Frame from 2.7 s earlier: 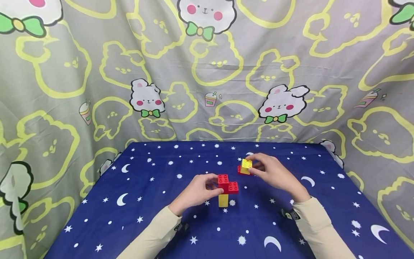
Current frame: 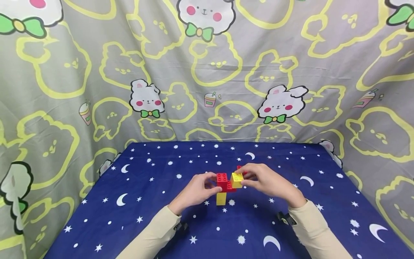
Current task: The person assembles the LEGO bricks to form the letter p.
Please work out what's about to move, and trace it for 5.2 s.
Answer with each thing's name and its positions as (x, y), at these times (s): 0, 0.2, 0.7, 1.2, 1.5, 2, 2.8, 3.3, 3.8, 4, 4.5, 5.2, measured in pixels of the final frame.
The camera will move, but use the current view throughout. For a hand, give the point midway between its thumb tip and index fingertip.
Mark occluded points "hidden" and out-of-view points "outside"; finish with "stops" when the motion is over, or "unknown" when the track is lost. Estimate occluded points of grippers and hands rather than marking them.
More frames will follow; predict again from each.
right hand: (239, 181) (239, 181) (238, 181) (239, 181) (239, 182) (238, 182) (243, 165) (250, 160) (253, 163) (253, 165) (252, 169) (251, 174)

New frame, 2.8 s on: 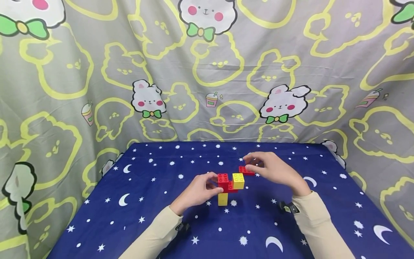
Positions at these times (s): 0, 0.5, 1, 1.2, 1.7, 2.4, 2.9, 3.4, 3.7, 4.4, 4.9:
long red LEGO brick: (246, 170) (246, 170) (246, 170) (246, 170) (246, 170) (247, 171) (247, 170) (248, 165) (248, 162) (242, 161) (234, 166)
right hand: (245, 166) (252, 160) (255, 163) (255, 165) (253, 169) (252, 174) (254, 172) (255, 166) (255, 164) (250, 163) (243, 168)

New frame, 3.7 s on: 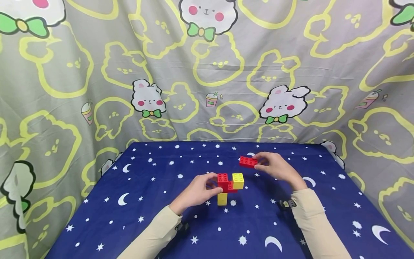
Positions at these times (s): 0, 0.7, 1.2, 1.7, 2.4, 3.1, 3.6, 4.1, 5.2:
long red LEGO brick: (249, 162) (243, 160) (236, 165) (229, 173) stops
left hand: (223, 187) (223, 187) (223, 187) (223, 187) (223, 187) (224, 174) stops
right hand: (255, 164) (250, 163) (243, 168) (236, 174) (235, 177) (234, 178) (233, 178) (233, 175) (238, 174)

